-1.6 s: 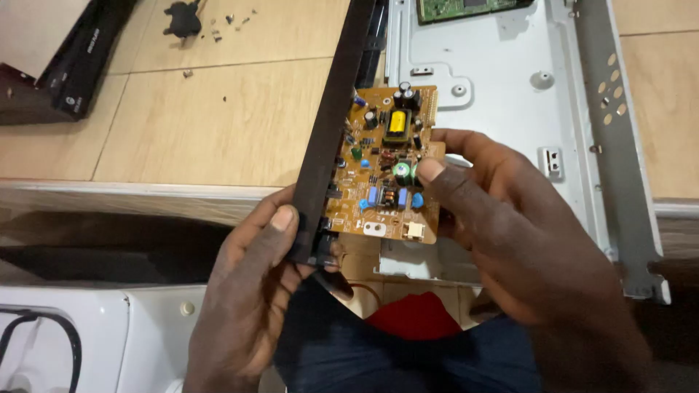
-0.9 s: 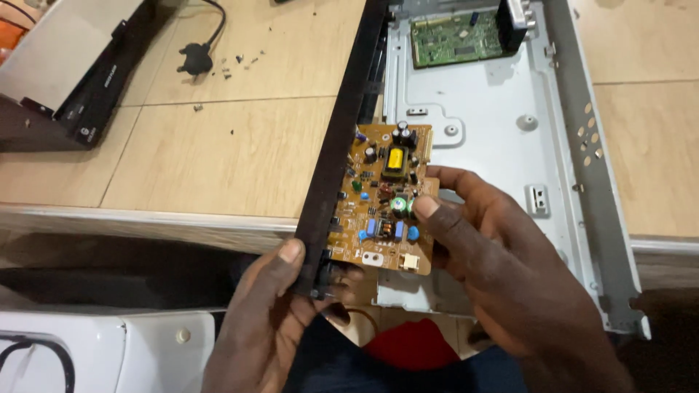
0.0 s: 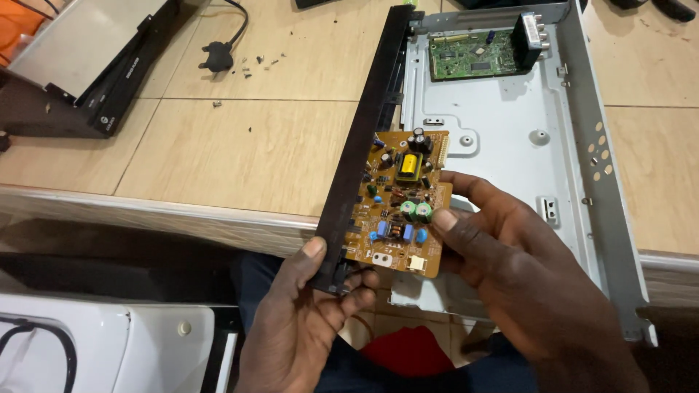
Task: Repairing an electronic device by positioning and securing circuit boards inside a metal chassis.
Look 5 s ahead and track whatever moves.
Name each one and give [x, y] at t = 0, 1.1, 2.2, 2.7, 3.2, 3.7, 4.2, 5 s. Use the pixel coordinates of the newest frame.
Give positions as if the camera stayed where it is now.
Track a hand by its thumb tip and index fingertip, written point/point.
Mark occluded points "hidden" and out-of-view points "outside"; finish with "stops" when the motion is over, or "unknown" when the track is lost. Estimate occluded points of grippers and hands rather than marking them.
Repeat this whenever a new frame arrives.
brown power circuit board: [398, 203] [422, 206] [430, 206] [430, 207] [432, 208] [432, 210] [435, 209] [424, 219]
long black front panel: [364, 144] [373, 144] [364, 148] [356, 150] [369, 153] [367, 157] [361, 159] [371, 165]
left hand: [317, 244]/[344, 234] [332, 255]/[374, 228] [314, 261]/[353, 252] [314, 259]/[349, 248] [329, 254]/[361, 235] [326, 261]/[366, 242] [321, 265]/[364, 248] [333, 264]/[383, 245]
right hand: [434, 210]/[411, 179] [463, 208]/[449, 179] [471, 208]/[442, 192] [465, 214]/[435, 195] [463, 220]/[438, 183] [462, 219]/[438, 190] [466, 216]/[430, 198] [464, 236]/[453, 192]

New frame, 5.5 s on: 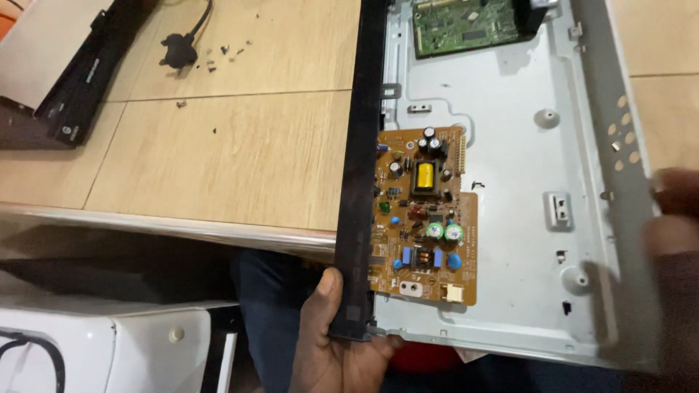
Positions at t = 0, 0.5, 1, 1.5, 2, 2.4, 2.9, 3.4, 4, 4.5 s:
brown power circuit board: [422, 216] [415, 216] [419, 218] [418, 217] [420, 216] [422, 215] [419, 217] [398, 210] [362, 217] [359, 220]
grey metal chassis: [500, 153] [490, 155] [492, 156] [494, 153] [496, 153] [496, 153] [493, 153] [488, 154] [441, 160] [431, 166]
long black front panel: [360, 153] [356, 148] [355, 146] [357, 148] [357, 149] [359, 148] [357, 147] [355, 135] [311, 137] [306, 143]
left hand: [331, 272]/[367, 249] [323, 269]/[366, 242] [326, 270]/[373, 254] [336, 286]/[367, 260] [337, 278]/[371, 257] [331, 278]/[365, 251] [327, 277]/[357, 247] [312, 261]/[344, 268] [316, 275]/[278, 201] [293, 300]/[277, 205]
right hand: [622, 214]/[617, 174] [628, 229]/[642, 181] [439, 331]/[446, 209] [450, 312]/[438, 217] [459, 300]/[438, 218] [460, 303]/[440, 221] [462, 305]/[448, 228] [455, 325]/[435, 227] [397, 312]/[410, 225] [399, 315]/[409, 231]

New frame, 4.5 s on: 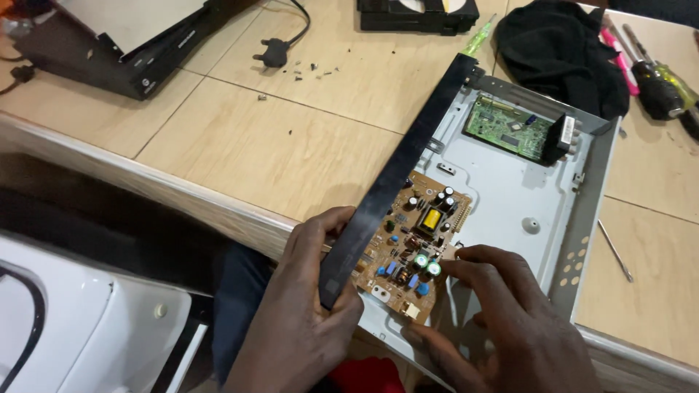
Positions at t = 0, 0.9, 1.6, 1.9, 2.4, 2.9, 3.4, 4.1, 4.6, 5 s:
green circuit board with AV jacks: [517, 131] [517, 131] [517, 131] [517, 131] [517, 131] [517, 131] [509, 126] [558, 191] [537, 224] [533, 222]
grey metal chassis: [494, 224] [488, 216] [485, 208] [484, 210] [487, 218] [487, 227] [486, 232] [487, 236] [493, 230] [494, 231]
left hand: [344, 294]/[355, 213] [356, 281]/[363, 208] [359, 279]/[358, 199] [369, 276]/[354, 200] [364, 290]/[363, 210] [362, 295]/[361, 197] [364, 295]/[361, 196] [361, 298]/[359, 200] [370, 292]/[364, 196] [369, 294]/[365, 196]
right hand: [416, 334]/[443, 268] [416, 323]/[440, 269] [426, 330]/[439, 281] [418, 313]/[440, 276] [420, 326]/[442, 264] [624, 272]/[658, 239] [549, 172]/[564, 102] [610, 217]/[608, 135] [580, 257]/[596, 176] [577, 259]/[595, 181]

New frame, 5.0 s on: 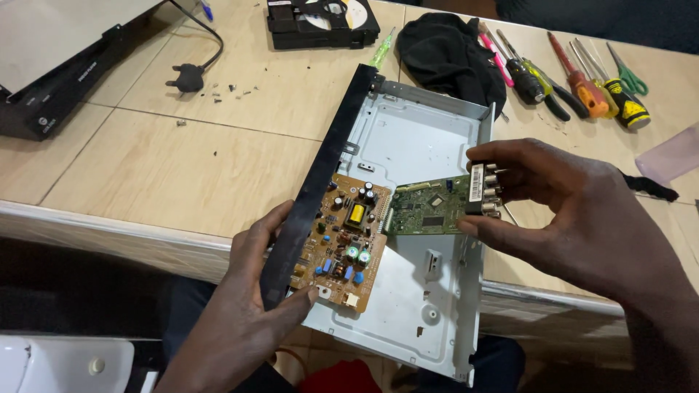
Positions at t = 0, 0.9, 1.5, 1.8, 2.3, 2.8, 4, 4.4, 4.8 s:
brown power circuit board: [343, 241] [346, 243] [346, 243] [348, 243] [346, 242] [346, 243] [346, 243] [367, 245] [361, 247]
green circuit board with AV jacks: [439, 205] [449, 203] [446, 198] [448, 204] [444, 208] [441, 209] [440, 208] [451, 208] [460, 207]
long black front panel: [320, 179] [318, 179] [319, 179] [320, 180] [319, 182] [321, 181] [330, 169] stops
left hand: [307, 296]/[292, 206] [314, 291]/[296, 204] [309, 291]/[294, 204] [310, 294]/[297, 203] [306, 292]/[293, 207] [311, 292]/[297, 206] [321, 279]/[291, 208] [403, 240]/[410, 177] [404, 231]/[410, 202]
right hand: [467, 228]/[470, 164] [471, 226]/[479, 158] [468, 220]/[474, 152] [471, 234]/[480, 168] [471, 243]/[477, 176] [471, 242]/[476, 180] [471, 240]/[478, 174] [474, 233]/[483, 163] [478, 229]/[491, 165]

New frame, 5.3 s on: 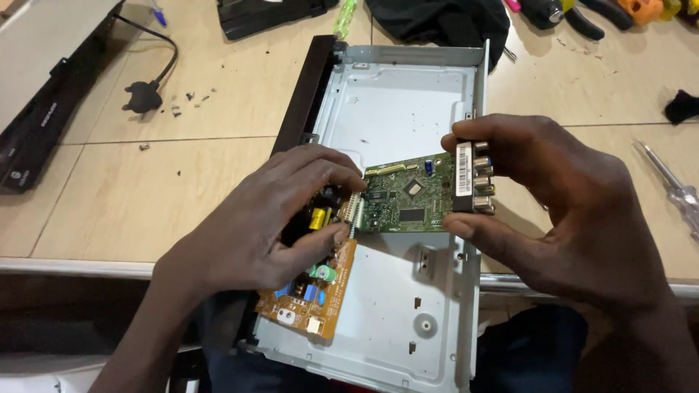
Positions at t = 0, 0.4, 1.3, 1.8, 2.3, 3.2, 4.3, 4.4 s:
green circuit board with AV jacks: [421, 193] [422, 192] [420, 204] [418, 206] [421, 206] [425, 208] [421, 211] [419, 215]
left hand: [345, 226]/[361, 197] [344, 227]/[360, 197] [330, 237]/[359, 190] [339, 242]/[356, 202] [345, 235]/[362, 202] [353, 235]/[367, 201] [351, 242]/[357, 202] [350, 243]/[356, 204]
right hand: [445, 217]/[456, 137] [448, 221]/[461, 138] [453, 230]/[468, 143] [441, 237]/[461, 150] [440, 246]/[467, 157] [442, 251]/[468, 164] [456, 247]/[487, 183] [453, 255]/[484, 192]

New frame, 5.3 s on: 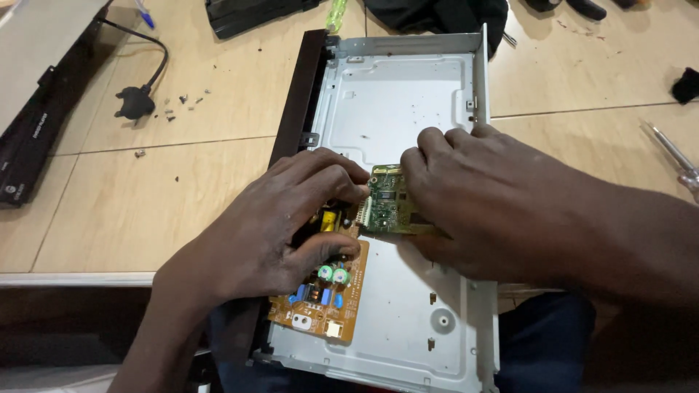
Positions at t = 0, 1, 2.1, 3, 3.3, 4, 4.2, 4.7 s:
brown power circuit board: [323, 260] [339, 260] [335, 264] [327, 269] [311, 274] [310, 280] stops
long black front panel: [284, 164] [284, 164] [284, 164] [284, 164] [284, 164] [284, 164] [284, 164] [270, 195]
left hand: [368, 240]/[369, 192] [376, 245]/[375, 200] [368, 244]/[377, 202] [365, 245]/[374, 202] [350, 248]/[363, 191] [422, 258]/[433, 176] [419, 257]/[430, 175] [404, 256]/[401, 194]
right hand: [403, 239]/[422, 187] [396, 241]/[428, 198] [398, 243]/[423, 193] [396, 277]/[415, 187] [536, 190]/[547, 136] [473, 253]/[478, 197] [485, 257]/[485, 200] [473, 260]/[480, 197]

